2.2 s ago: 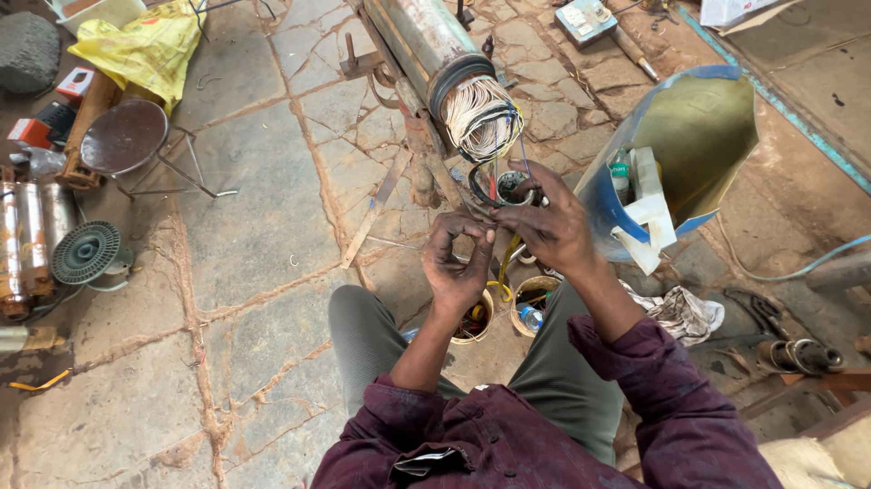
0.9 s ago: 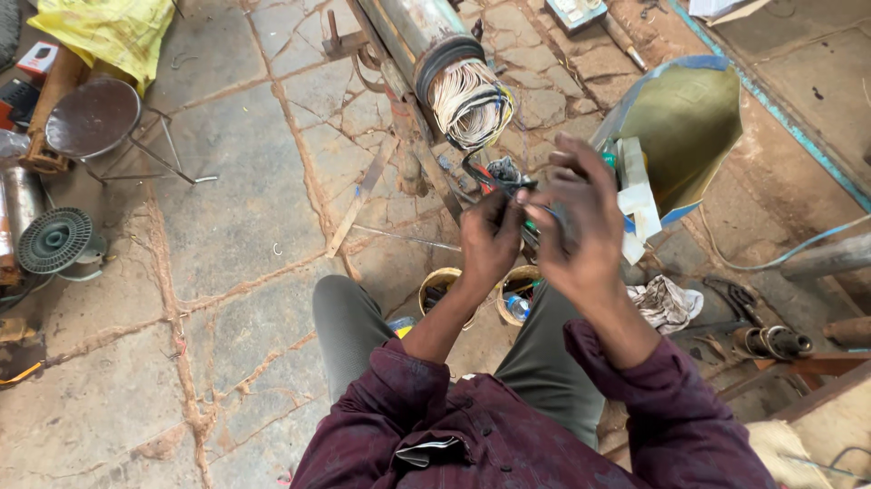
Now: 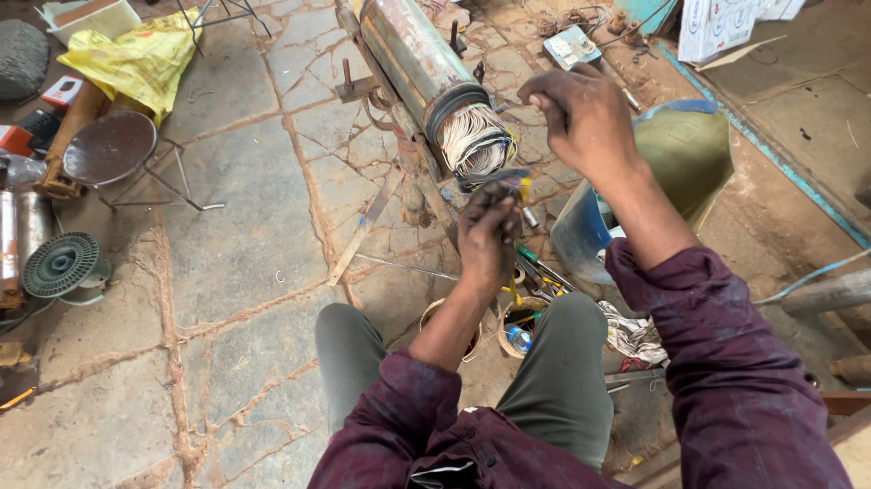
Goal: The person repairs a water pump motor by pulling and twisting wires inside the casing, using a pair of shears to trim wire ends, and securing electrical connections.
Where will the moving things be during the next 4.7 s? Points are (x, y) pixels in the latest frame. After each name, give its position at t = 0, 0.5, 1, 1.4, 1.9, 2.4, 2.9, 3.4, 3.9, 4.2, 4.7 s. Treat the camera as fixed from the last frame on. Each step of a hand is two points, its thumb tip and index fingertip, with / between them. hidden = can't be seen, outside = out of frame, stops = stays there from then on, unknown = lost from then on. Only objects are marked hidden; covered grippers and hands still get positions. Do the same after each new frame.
cylindrical pump motor with white windings: (435, 79) (422, 79) (415, 81) (413, 84) (417, 78) (424, 76) (426, 82) (425, 79) (429, 77) (423, 83) (416, 90)
thin blue binding string: (509, 111) (489, 111) (469, 119) (466, 122) (476, 137) (501, 164) (472, 190) (462, 199) (447, 171) (428, 171) (472, 130)
yellow lead cable: (524, 194) (505, 208) (472, 202) (470, 206) (471, 206) (479, 238) (472, 255) (470, 252) (445, 247) stops
left hand: (505, 203)/(509, 180) (468, 159)/(469, 153) (446, 157)/(454, 160) (447, 158)/(456, 161) (453, 158)/(462, 168) (467, 186)/(477, 187) (476, 192)/(483, 191) (458, 213)/(474, 196) (419, 166)/(412, 150) (423, 156)/(412, 148) (427, 170)/(405, 157)
right hand: (543, 93)/(530, 93) (515, 88)/(500, 89) (488, 92)/(473, 92) (482, 102)/(466, 106) (488, 173)/(491, 143) (494, 228)/(502, 215) (496, 202)/(485, 186) (499, 197)/(490, 188) (519, 192)/(516, 194) (573, 253)/(576, 237) (477, 123)/(528, 140)

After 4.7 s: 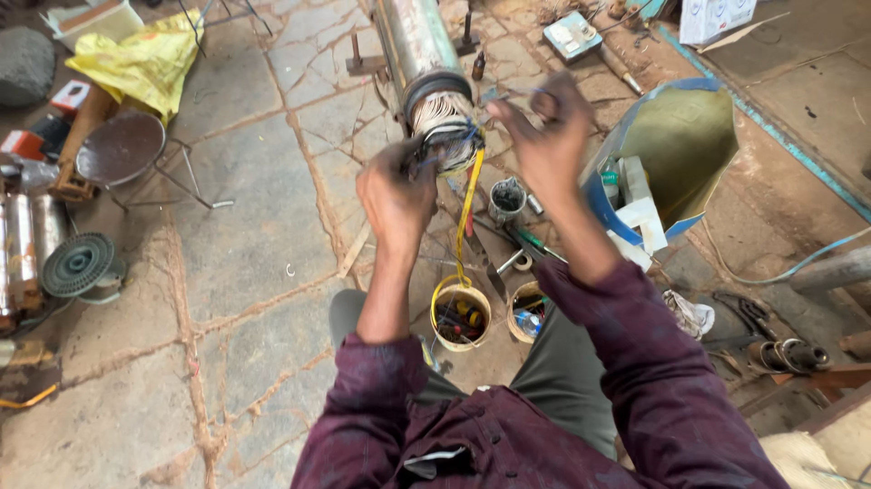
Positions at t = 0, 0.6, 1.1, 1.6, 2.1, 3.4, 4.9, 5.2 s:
cylindrical pump motor with white windings: (429, 65) (432, 68) (432, 68) (449, 61) (430, 64) (431, 66) (443, 40) (448, 36)
thin blue binding string: (483, 109) (481, 131) (466, 127) (469, 125) (472, 134) (446, 128) (493, 116) (505, 115)
left hand: (437, 150)/(416, 137) (412, 174)/(416, 174) (413, 133)/(374, 117) (448, 144)/(440, 149) (443, 160)/(417, 133) (434, 161)/(427, 151) (466, 121)/(480, 99) (483, 120)/(488, 99)
right hand: (488, 101)/(539, 118) (516, 62)/(538, 87) (484, 139)/(523, 127) (458, 163)/(486, 96) (449, 170)/(468, 102) (453, 131)/(425, 127) (497, 134)/(513, 108) (523, 130)/(530, 112)

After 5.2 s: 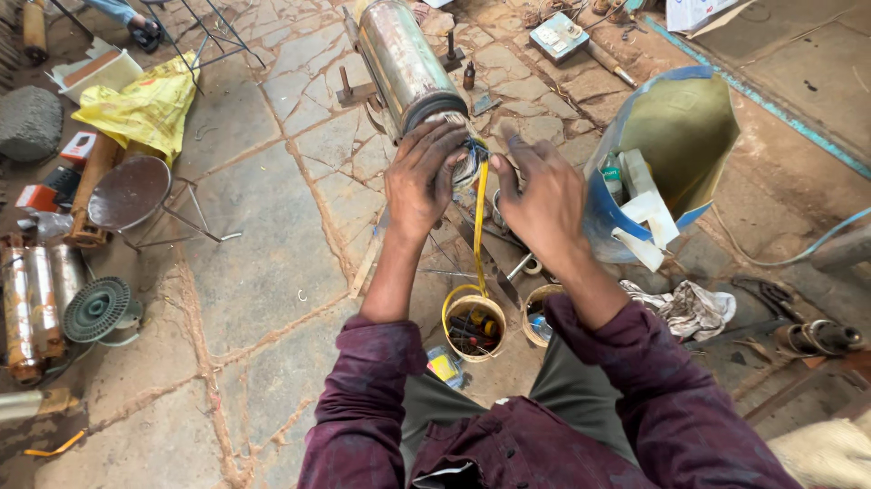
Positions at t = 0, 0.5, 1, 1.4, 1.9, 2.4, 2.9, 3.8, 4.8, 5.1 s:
cylindrical pump motor with white windings: (416, 79) (420, 97) (420, 97) (432, 86) (421, 98) (412, 108) (404, 101) (403, 95) (388, 78) (396, 84)
thin blue binding string: (479, 145) (479, 164) (457, 151) (495, 153) (479, 183) (420, 205) (432, 189) (458, 174) (435, 146) (451, 155)
left hand: (458, 153)/(460, 133) (498, 237)/(486, 246) (472, 217)/(480, 232) (443, 145)/(439, 114) (489, 229)/(472, 198) (433, 190)/(427, 181) (445, 172)/(452, 188) (462, 181)/(472, 173) (415, 144)/(412, 145) (419, 181)/(417, 181)
right hand: (498, 158)/(503, 139) (478, 123)/(518, 127) (453, 98)/(496, 117) (490, 166)/(501, 166) (597, 194)/(569, 189) (496, 92)/(487, 83) (486, 92)/(478, 90) (482, 169)/(477, 161) (467, 153)/(469, 149) (480, 168)/(481, 158)

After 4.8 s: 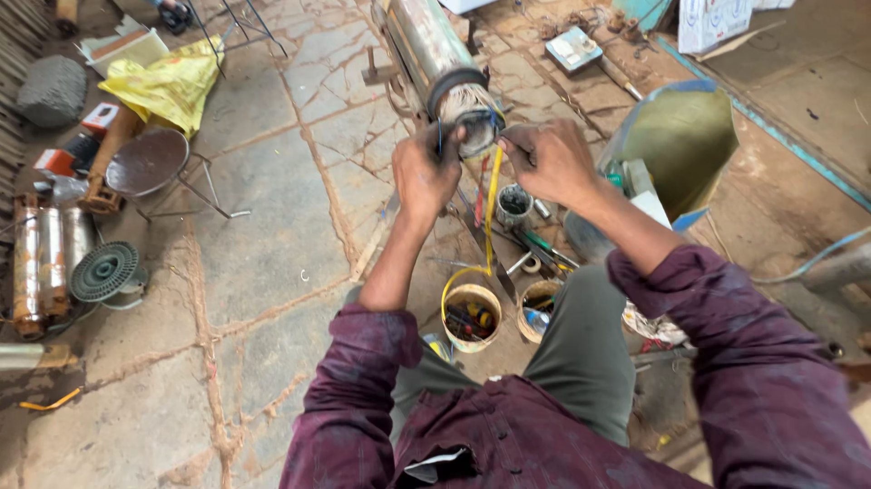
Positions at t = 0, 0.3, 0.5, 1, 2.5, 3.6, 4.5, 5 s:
cylindrical pump motor with white windings: (442, 65) (448, 71) (448, 71) (450, 62) (445, 94) stops
thin blue binding string: (476, 136) (491, 147) (503, 138) (510, 114) (444, 188) (482, 203) (428, 211) (436, 205)
red-handled shears: (487, 242) (487, 242) (487, 242) (487, 242) (487, 242) (521, 231) (505, 234) (513, 220)
left hand: (458, 131)/(454, 133) (456, 169)/(454, 169) (485, 150)/(494, 125) (493, 138)/(486, 133) (452, 184)/(451, 196) (500, 199)/(498, 196) (433, 216)/(435, 213) (435, 215)/(438, 213)
right hand: (506, 146)/(507, 143) (517, 162)/(518, 153) (513, 157)/(508, 151) (528, 178)/(526, 161) (475, 138)/(506, 159) (500, 226)/(505, 226) (534, 273)/(500, 257) (529, 236)/(510, 241)

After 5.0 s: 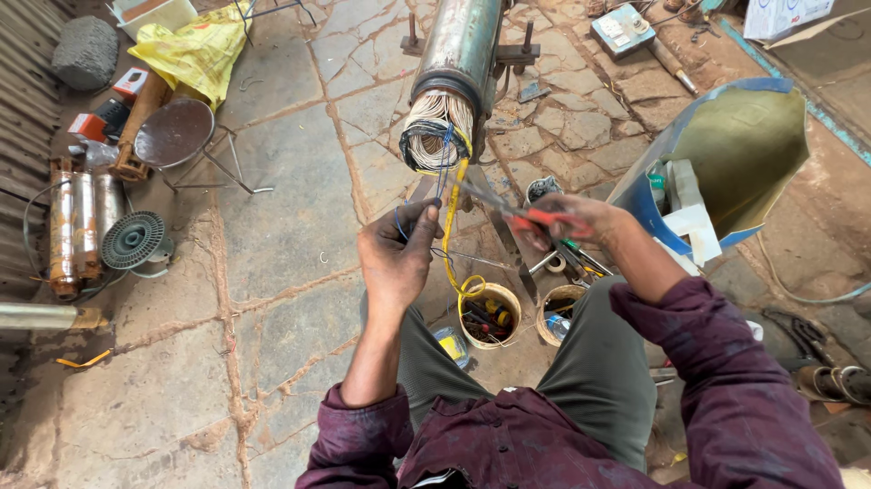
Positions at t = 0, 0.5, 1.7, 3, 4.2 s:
cylindrical pump motor with white windings: (456, 68) (456, 68) (456, 68) (456, 68) (400, 71)
thin blue binding string: (433, 197) (427, 189) (389, 290) (431, 302) (652, 318)
red-handled shears: (517, 213) (491, 175) (497, 153) (471, 195) (471, 195)
left hand: (431, 209)/(435, 205) (423, 213)/(427, 209) (435, 281)/(431, 273) (486, 297)/(475, 261) (448, 156)/(421, 115)
right hand: (537, 222)/(516, 226) (511, 196)/(496, 194) (505, 160)/(494, 160) (488, 264)/(477, 254) (730, 287)/(722, 289)

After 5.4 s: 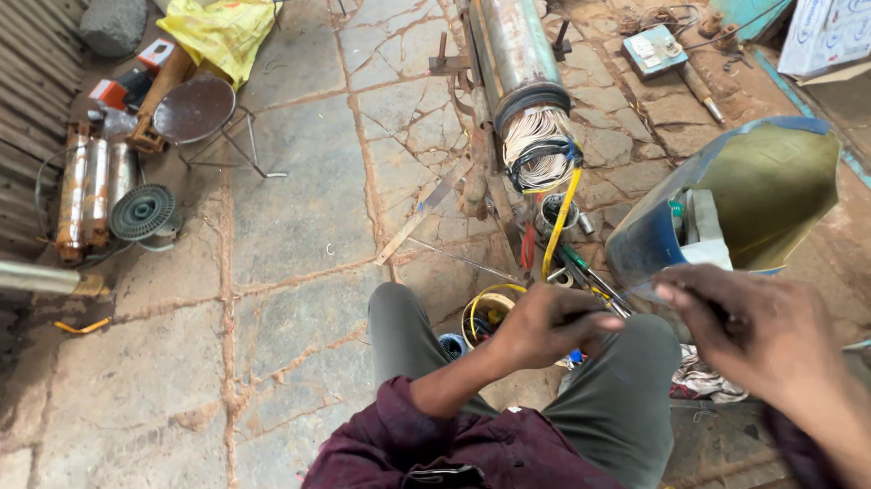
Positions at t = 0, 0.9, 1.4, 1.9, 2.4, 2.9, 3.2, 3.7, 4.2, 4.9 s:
cylindrical pump motor with white windings: (524, 75) (536, 57) (520, 55) (527, 59) (512, 63) (512, 63) (512, 63) (518, 56) (507, 53) (496, 62)
thin blue binding string: (640, 292) (633, 153) (574, 175) (567, 231) (556, 207) (569, 160) (556, 196) (566, 119) (530, 126) (513, 184)
left hand: (611, 331)/(604, 322) (550, 198)/(539, 187) (527, 156)/(489, 114) (501, 153)/(489, 97) (523, 197)/(527, 176) (542, 180)/(540, 178) (547, 189)/(544, 185) (521, 159)/(527, 156) (505, 145)/(509, 144) (513, 198)/(511, 196)
right hand: (678, 299)/(675, 280) (606, 142)/(612, 79) (539, 153)/(570, 98) (536, 148)/(563, 134) (574, 218)/(573, 181) (604, 163)/(604, 153) (567, 202)/(573, 177) (597, 106)/(594, 99) (550, 109)/(537, 99) (514, 173)/(509, 160)

